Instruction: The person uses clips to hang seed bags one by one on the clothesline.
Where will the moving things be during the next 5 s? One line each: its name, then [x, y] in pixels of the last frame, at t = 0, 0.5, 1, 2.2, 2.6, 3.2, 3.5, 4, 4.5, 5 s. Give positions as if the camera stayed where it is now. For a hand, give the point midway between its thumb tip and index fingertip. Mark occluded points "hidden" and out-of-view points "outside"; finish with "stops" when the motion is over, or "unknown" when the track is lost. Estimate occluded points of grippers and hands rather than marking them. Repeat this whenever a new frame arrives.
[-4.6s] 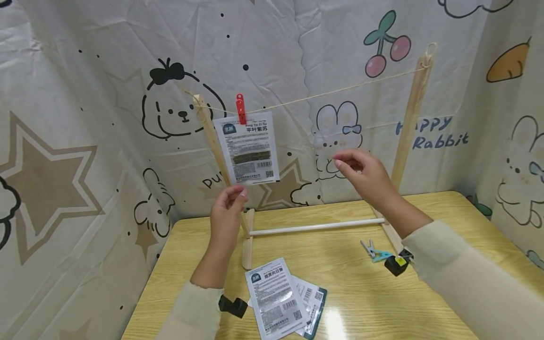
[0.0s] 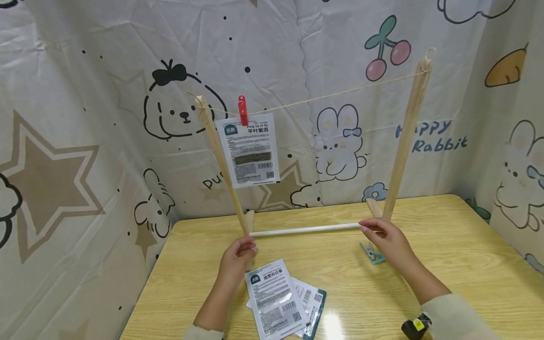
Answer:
green-edged seed bag: [306, 306] [306, 306] [306, 306] [306, 306] [307, 302] [306, 292] [305, 285] stops
left hand: [255, 242] [258, 251] [263, 258] [270, 271] [269, 271] [268, 270] [267, 269] [266, 267] [262, 270] [260, 265]
right hand: [358, 224] [361, 227] [360, 231] [359, 239] stops

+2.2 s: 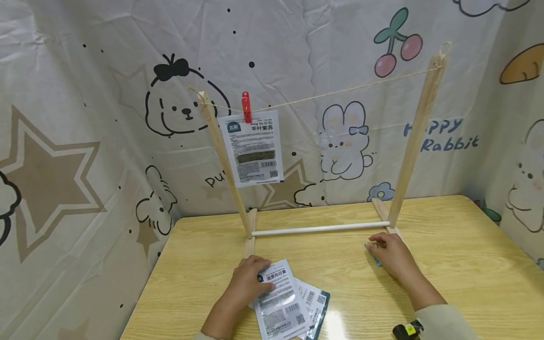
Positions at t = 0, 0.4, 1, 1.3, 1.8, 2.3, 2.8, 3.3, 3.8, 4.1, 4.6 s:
white sunflower seed bag: [280, 301] [280, 300] [283, 299] [284, 298] [284, 298] [283, 297] [282, 294] [282, 290] [282, 287] [283, 284] [282, 282]
green-edged seed bag: [310, 306] [310, 305] [310, 296] [310, 290] [313, 295] stops
left hand: [273, 271] [272, 271] [270, 270] [270, 269] [268, 267] [265, 269] [262, 265] [263, 261] [261, 258] [261, 255] [259, 252]

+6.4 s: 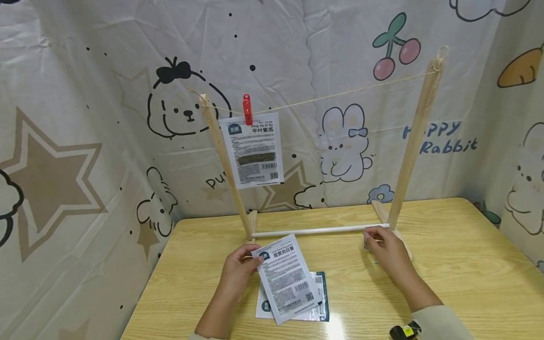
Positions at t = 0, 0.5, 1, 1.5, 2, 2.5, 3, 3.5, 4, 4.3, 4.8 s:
white sunflower seed bag: [286, 279] [287, 275] [285, 271] [282, 268] [280, 262] [281, 259] [283, 255] [285, 249] [287, 244] [290, 239] [291, 233]
left hand: [263, 250] [264, 248] [262, 246] [260, 244] [258, 242] [258, 238] [261, 235] [263, 229] [265, 224] [268, 220] [270, 214]

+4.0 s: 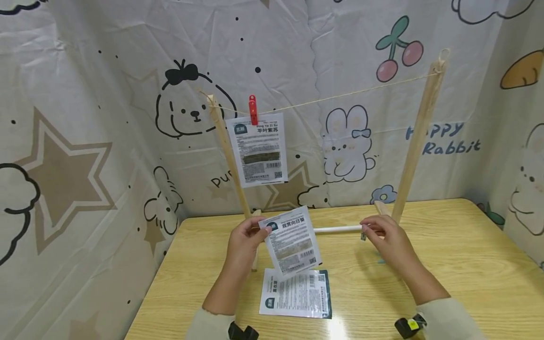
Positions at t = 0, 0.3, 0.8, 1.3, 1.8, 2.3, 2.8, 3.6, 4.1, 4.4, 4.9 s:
white sunflower seed bag: [291, 242] [293, 237] [295, 232] [295, 227] [295, 225] [295, 220] [296, 215] [296, 204] [296, 197] [295, 197] [298, 193]
grey clip: [364, 232] [365, 231] [367, 230] [371, 227] [376, 222] [378, 218] [380, 216] [381, 213] [381, 211] [381, 210] [382, 206]
left hand: [269, 222] [272, 218] [274, 212] [275, 206] [275, 205] [275, 200] [275, 194] [274, 185] [274, 179] [274, 177] [276, 171]
right hand: [359, 224] [360, 223] [362, 222] [366, 218] [371, 213] [373, 210] [375, 208] [374, 207] [374, 204] [375, 204] [377, 199]

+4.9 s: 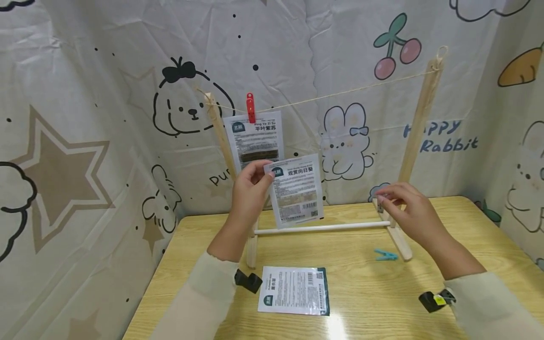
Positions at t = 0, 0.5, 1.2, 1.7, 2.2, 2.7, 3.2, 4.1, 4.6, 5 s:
white sunflower seed bag: [296, 191] [299, 188] [300, 181] [302, 176] [304, 170] [303, 166] [301, 162] [301, 157] [301, 153] [303, 151]
grey clip: [380, 204] [381, 200] [381, 195] [377, 194] [373, 190] [372, 184] [372, 178] [370, 164] [370, 156] [369, 151]
left hand: [274, 169] [276, 166] [277, 158] [279, 153] [281, 147] [280, 143] [278, 140] [277, 133] [277, 129] [278, 126]
right hand: [375, 197] [375, 193] [375, 189] [370, 188] [368, 184] [367, 178] [367, 171] [368, 157] [368, 151] [366, 146]

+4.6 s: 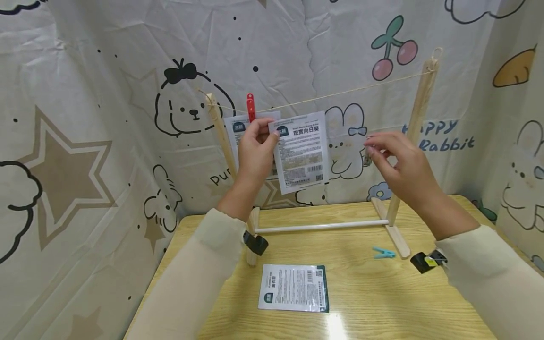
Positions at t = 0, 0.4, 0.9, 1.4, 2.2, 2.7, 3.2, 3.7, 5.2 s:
grey clip: [368, 155] [367, 150] [360, 140] [354, 132] [342, 120] [335, 109] [325, 101] [315, 93] [306, 97]
right hand: [366, 150] [364, 145] [359, 136] [354, 127] [344, 115] [336, 103] [325, 95] [316, 87] [309, 89]

